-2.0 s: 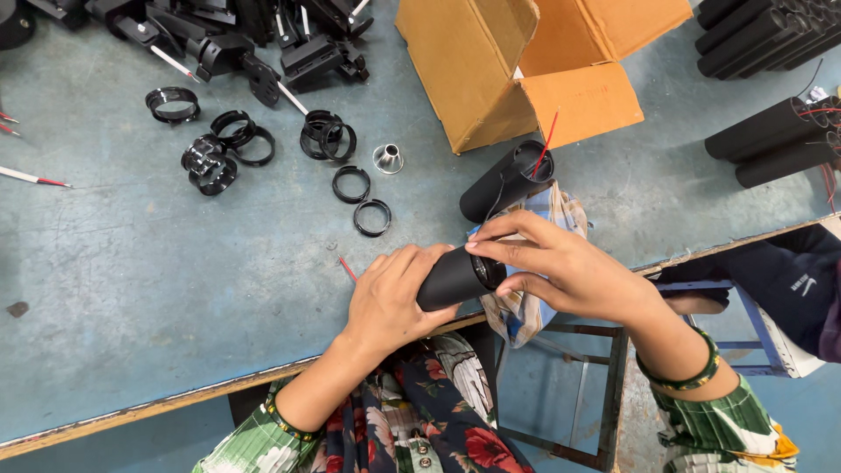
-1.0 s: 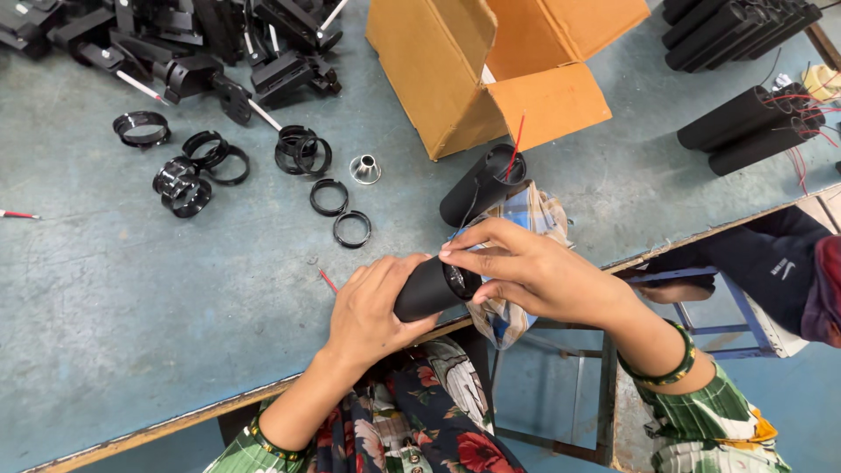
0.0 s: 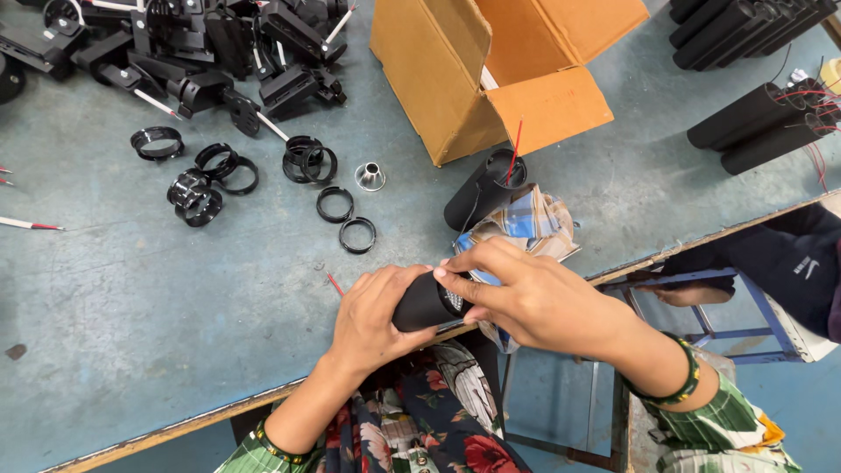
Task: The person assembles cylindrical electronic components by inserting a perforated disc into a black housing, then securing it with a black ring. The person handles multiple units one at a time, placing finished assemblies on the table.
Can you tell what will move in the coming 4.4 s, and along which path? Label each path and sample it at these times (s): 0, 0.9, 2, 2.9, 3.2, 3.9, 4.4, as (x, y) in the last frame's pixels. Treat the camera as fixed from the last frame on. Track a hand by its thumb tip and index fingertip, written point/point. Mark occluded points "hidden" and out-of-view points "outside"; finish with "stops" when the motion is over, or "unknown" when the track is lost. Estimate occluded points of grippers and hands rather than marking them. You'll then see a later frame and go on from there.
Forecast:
black cylindrical housing with reflector disc and rim: (428, 301) (421, 296) (399, 283) (387, 293) (380, 297) (386, 285) (386, 287)
black ring: (200, 206) (200, 206) (200, 206) (223, 240) (221, 249) stops
left hand: (431, 320)/(424, 267) (427, 313)/(419, 264) (423, 296)/(397, 248) (220, 232)/(198, 211) (238, 247)/(214, 210) (379, 288)/(376, 248) (378, 293)/(375, 257)
right hand: (471, 322)/(438, 277) (454, 320)/(431, 272) (393, 283)/(401, 250) (382, 297)/(394, 258) (367, 295)/(368, 269) (376, 317)/(400, 283) (376, 321)/(402, 291)

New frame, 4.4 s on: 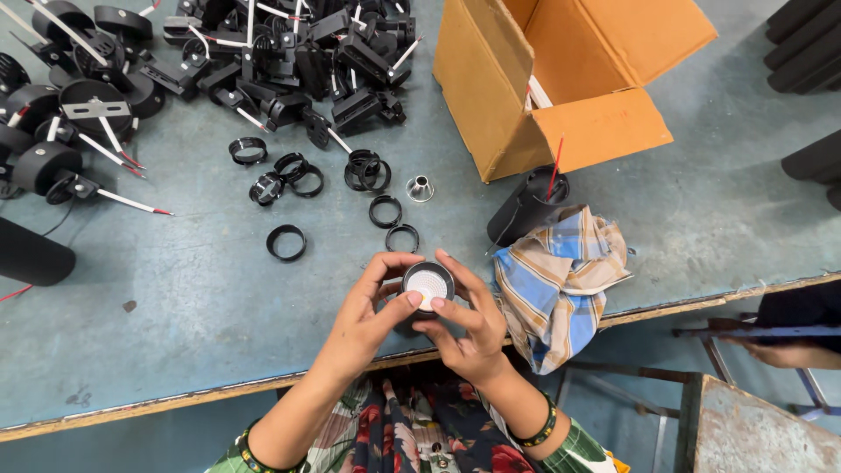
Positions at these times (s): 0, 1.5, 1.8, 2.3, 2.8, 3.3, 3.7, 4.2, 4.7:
black cylindrical housing with reflector disc and rim: (424, 293) (387, 302) (399, 289) (402, 306) (410, 290) stops
left hand: (416, 297)/(418, 264) (408, 246)/(421, 241) (419, 303)/(408, 243) (424, 308)/(425, 276) (409, 260)/(406, 248) (407, 261)/(401, 253) (414, 261)/(402, 255) (410, 258)/(409, 245) (401, 307)/(434, 262)
right hand: (412, 324)/(438, 297) (389, 330)/(386, 275) (381, 310)/(395, 272) (380, 333)/(391, 288) (423, 318)/(446, 272) (416, 308)/(430, 291) (407, 310)/(423, 291) (407, 311)/(431, 278) (397, 312)/(413, 249)

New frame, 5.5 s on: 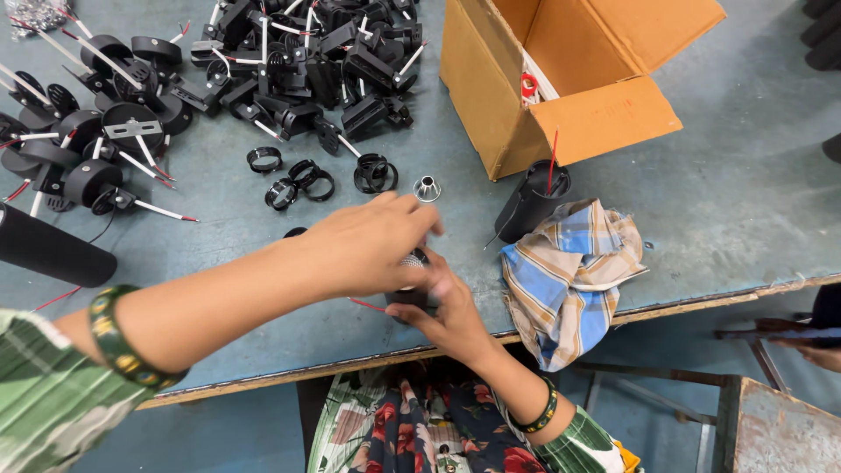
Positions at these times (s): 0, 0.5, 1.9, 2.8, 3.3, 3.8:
black cylindrical housing with reflector disc and rim: (413, 277) (423, 296) (414, 279) (408, 283) (413, 279) (417, 281)
left hand: (432, 282)/(432, 233) (480, 266)/(446, 276) (421, 308)/(421, 244) (414, 318)/(417, 253) (429, 292)/(428, 252) (407, 310)/(402, 284)
right hand: (393, 313)/(406, 270) (386, 322)/(389, 286) (397, 316)/(419, 250) (391, 313)/(407, 249) (396, 308)/(407, 257) (399, 302)/(419, 247)

